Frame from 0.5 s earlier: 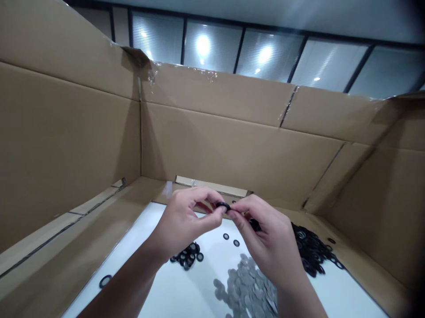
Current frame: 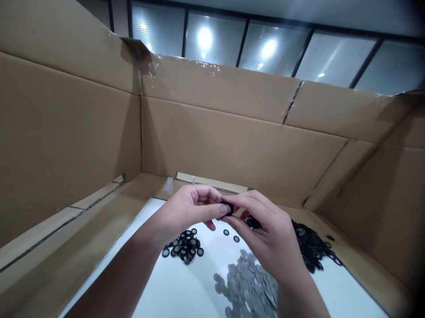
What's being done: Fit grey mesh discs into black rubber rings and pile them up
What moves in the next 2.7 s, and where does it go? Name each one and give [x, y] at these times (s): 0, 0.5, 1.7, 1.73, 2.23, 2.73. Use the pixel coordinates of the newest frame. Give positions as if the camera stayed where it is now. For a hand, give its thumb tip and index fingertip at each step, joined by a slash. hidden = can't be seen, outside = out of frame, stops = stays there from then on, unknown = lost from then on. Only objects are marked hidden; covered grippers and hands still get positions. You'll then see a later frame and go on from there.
black rubber ring with mesh disc: [227, 208] [227, 206] [232, 203] [231, 202] [224, 196] [230, 202]
left hand: [231, 210]/[229, 212] [231, 205]/[232, 209] [226, 197]/[226, 208] [226, 196]/[226, 207] [229, 197]/[229, 199] [236, 209]/[234, 206]
right hand: [227, 215]/[221, 200] [226, 210]/[224, 200] [223, 205]/[233, 201] [223, 205]/[233, 200] [228, 206]/[227, 194] [238, 201]/[236, 202]

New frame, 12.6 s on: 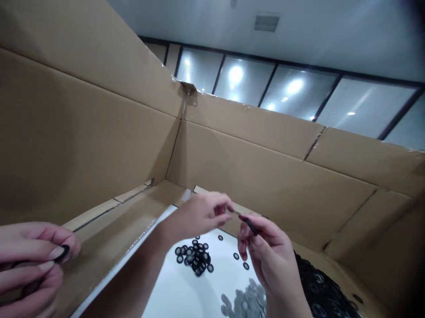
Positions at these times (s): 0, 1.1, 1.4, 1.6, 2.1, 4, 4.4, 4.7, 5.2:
black rubber ring with mesh disc: [248, 223] [237, 217] [240, 219] [240, 218] [238, 216] [237, 213] [237, 210] [240, 211] [242, 213]
left hand: [234, 220]/[234, 212] [241, 219]/[236, 219] [245, 222]/[240, 220] [246, 221]/[239, 221] [245, 219]/[238, 221] [240, 216]/[237, 216] stops
right hand: [250, 235]/[244, 219] [238, 223]/[235, 210] [236, 223]/[234, 211] [236, 221]/[240, 213] [235, 221]/[237, 209] unknown

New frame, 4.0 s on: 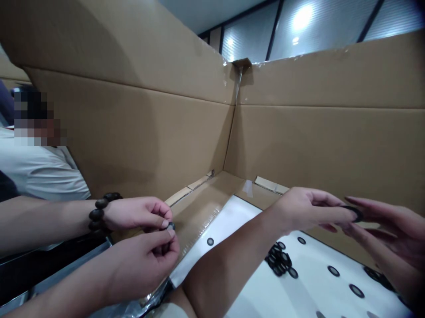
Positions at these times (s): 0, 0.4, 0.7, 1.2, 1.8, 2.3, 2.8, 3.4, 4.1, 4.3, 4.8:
black rubber ring with mesh disc: [353, 213] [354, 210] [360, 211] [363, 215] [351, 213] [358, 217] [356, 217] [355, 218] [281, 265] hidden hidden
left hand: [360, 219]/[355, 218] [376, 220]/[358, 217] [373, 215]/[358, 210] [368, 218]/[354, 214] [360, 217]/[346, 215] [376, 226]/[358, 224] [373, 224]/[360, 223] [367, 222]/[354, 225] [373, 255]/[358, 255] [375, 264]/[359, 263] [377, 282]/[359, 279]

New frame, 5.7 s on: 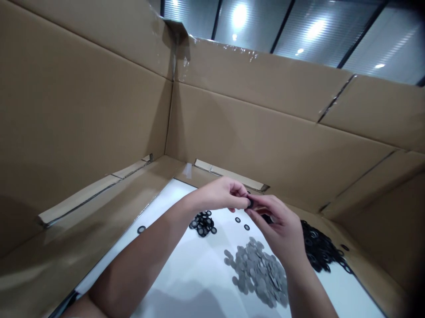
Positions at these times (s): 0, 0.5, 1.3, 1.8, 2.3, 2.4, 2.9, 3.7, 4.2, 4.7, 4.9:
black rubber ring with mesh disc: [249, 202] [256, 202] [251, 200] [247, 196] [244, 192] [241, 192] [238, 188] [247, 192] [246, 190] [248, 193] [248, 193]
black rubber ring with mesh disc: hidden hidden hidden hidden outside outside [201, 223] hidden hidden hidden hidden
right hand: [250, 210]/[248, 199] [250, 204]/[256, 199] [245, 211]/[267, 195] outside outside outside [202, 224]/[198, 219] [246, 195]/[244, 189] [241, 195]/[243, 188] [243, 196]/[244, 190] [241, 196]/[247, 189]

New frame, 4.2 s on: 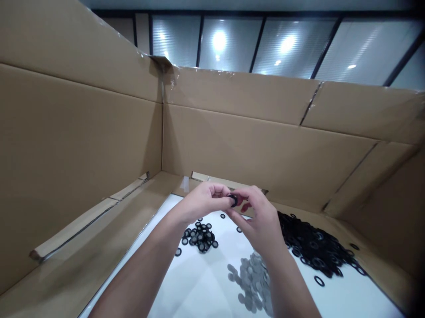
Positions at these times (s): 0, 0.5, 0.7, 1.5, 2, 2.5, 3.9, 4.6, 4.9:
black rubber ring with mesh disc: [232, 200] [235, 202] [236, 202] [200, 221] [202, 220] hidden hidden hidden hidden
black rubber ring: hidden hidden hidden hidden [290, 249] [232, 249] [245, 193] [253, 196] [251, 198]
left hand: [238, 202]/[233, 205] [239, 203]/[234, 205] [239, 203]/[234, 206] [202, 230]/[202, 228] [201, 224]/[200, 225] [229, 250]/[233, 240] [249, 197]/[244, 200] [252, 199]/[256, 202] [248, 198]/[245, 201]
right hand: [230, 205]/[230, 198] [232, 205]/[232, 200] [231, 205]/[235, 198] [290, 241]/[288, 240] [287, 247]/[287, 246] [238, 249]/[235, 251] [256, 193]/[258, 194] [253, 196]/[253, 199] [249, 197]/[248, 204]

